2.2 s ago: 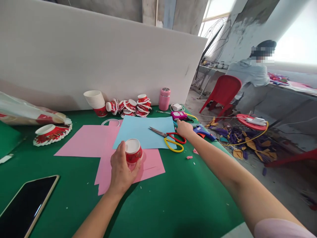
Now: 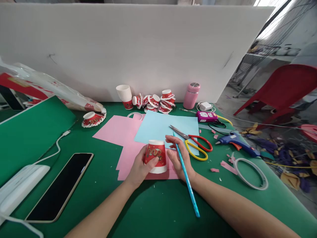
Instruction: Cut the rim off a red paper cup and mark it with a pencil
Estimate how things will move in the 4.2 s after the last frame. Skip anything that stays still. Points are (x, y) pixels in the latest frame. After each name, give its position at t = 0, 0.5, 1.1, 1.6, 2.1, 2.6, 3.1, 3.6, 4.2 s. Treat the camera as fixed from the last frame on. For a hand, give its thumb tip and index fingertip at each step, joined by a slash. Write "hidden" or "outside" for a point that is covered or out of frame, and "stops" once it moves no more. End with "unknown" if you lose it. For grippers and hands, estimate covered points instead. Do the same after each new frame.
red paper cup: (157, 157) (158, 157) (157, 149) (158, 153) (157, 155) (154, 155) (154, 156) (153, 153) (155, 150)
blue pencil: (186, 176) (189, 170) (195, 169) (191, 164) (191, 165) (193, 165) stops
left hand: (158, 156)/(157, 146) (164, 164)/(153, 144) (156, 156)/(159, 163) (163, 164)/(165, 156) (155, 153)/(158, 147) (161, 166)/(161, 150) (162, 168)/(164, 153) (159, 163)/(161, 150) (151, 150)/(155, 146)
right hand: (168, 149)/(167, 138) (166, 148)/(166, 138) (173, 143)/(172, 137) (171, 144)/(170, 136) (169, 146)/(167, 137) (168, 146)/(167, 139) (169, 146)/(166, 140) (169, 145)/(166, 140) (171, 142)/(168, 138)

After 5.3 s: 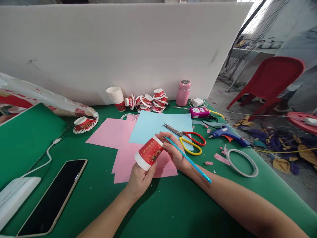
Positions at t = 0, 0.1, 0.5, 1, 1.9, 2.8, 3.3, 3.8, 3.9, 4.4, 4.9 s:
red paper cup: (150, 153) (150, 154) (151, 155) (149, 154) (151, 152) (144, 152) (146, 150) (140, 159) (139, 161) (137, 161) (136, 163)
blue pencil: (188, 159) (187, 159) (188, 160) (187, 158) (185, 159) (187, 158) (196, 136) (187, 146) (181, 145) (178, 146) (178, 150)
left hand: (156, 164)/(158, 159) (156, 166)/(159, 155) (158, 166)/(162, 151) (156, 165)/(157, 151) (145, 152)/(150, 142) (140, 150)/(144, 143) (142, 148)/(144, 142) (144, 158)/(144, 151) (144, 161)/(143, 154) (137, 155)/(142, 151) (137, 158)/(141, 155)
right hand: (163, 143)/(161, 135) (164, 143)/(161, 135) (164, 143)/(160, 136) (164, 142)/(160, 137) (161, 142)/(159, 138) (168, 136)/(165, 130) (171, 133)/(167, 139) (156, 144)/(152, 149) (152, 145)/(149, 150) (150, 146)/(147, 152) (147, 151)/(147, 155)

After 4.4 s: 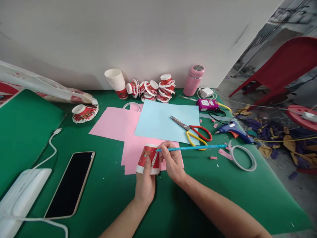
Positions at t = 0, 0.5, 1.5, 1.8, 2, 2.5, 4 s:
blue pencil: (191, 148) (191, 152) (201, 166) (188, 177) (190, 173) (191, 170) (202, 165)
left hand: (149, 154)/(153, 149) (148, 157)/(151, 151) (151, 157)/(153, 150) (140, 153)/(147, 148) (141, 154)/(150, 148) (147, 154)/(150, 145) (144, 152)/(148, 146)
right hand: (163, 146)/(158, 150) (159, 151)/(158, 153) (167, 149)/(162, 146) (165, 147)/(163, 140) (164, 150)/(161, 144) (168, 143)/(162, 141) (172, 143)/(163, 140)

